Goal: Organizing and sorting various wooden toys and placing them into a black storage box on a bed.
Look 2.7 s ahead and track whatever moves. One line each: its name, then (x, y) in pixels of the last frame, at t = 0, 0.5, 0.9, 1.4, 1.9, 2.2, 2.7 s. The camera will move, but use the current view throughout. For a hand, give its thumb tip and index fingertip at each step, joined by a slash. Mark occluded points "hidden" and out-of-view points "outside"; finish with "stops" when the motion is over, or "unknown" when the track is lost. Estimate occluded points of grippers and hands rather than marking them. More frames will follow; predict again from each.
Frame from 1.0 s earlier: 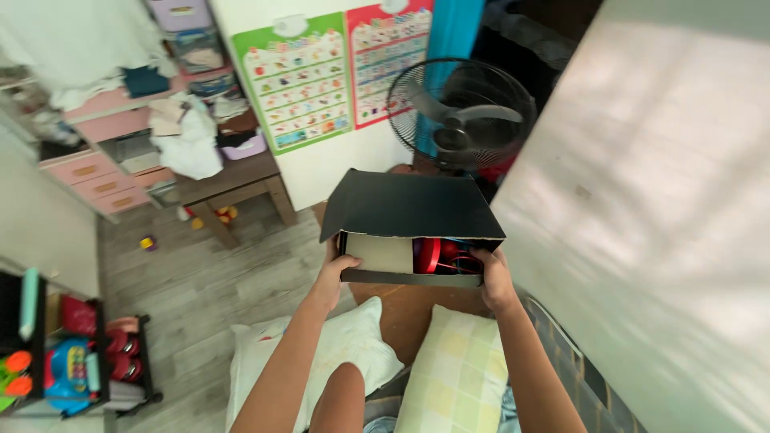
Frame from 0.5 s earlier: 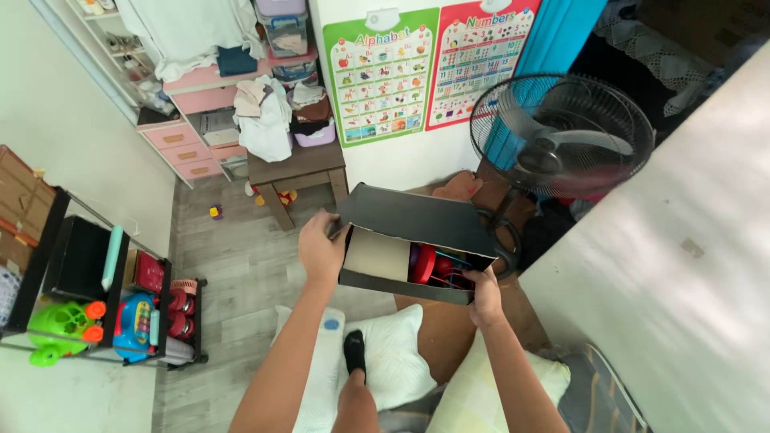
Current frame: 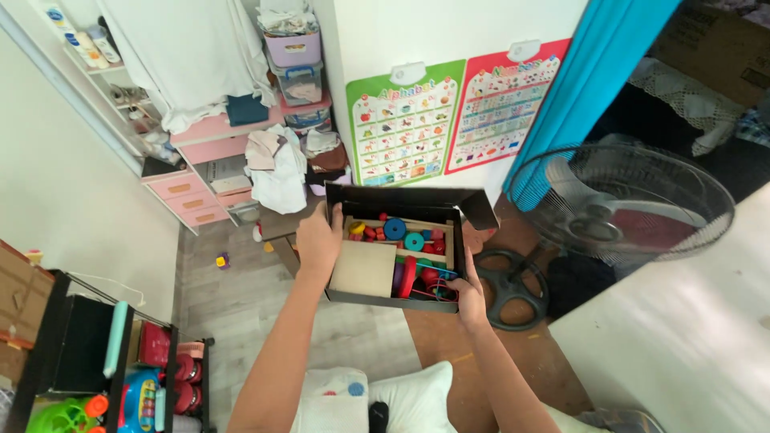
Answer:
black cardboard box of toys: (399, 253) (324, 214) (293, 175) (268, 150) (259, 177) (276, 205) (305, 210)
left hand: (338, 205)/(330, 208) (212, 193)/(245, 194) (218, 141)/(254, 169) (203, 163)/(220, 179) (208, 191)/(200, 198) (222, 197)/(222, 207) (250, 187)/(268, 195)
right hand: (446, 284)/(467, 244) (383, 226)/(407, 198) (336, 174)/(345, 147) (299, 97)/(294, 96) (277, 132)/(281, 136) (307, 180)/(308, 179) (345, 199)/(345, 176)

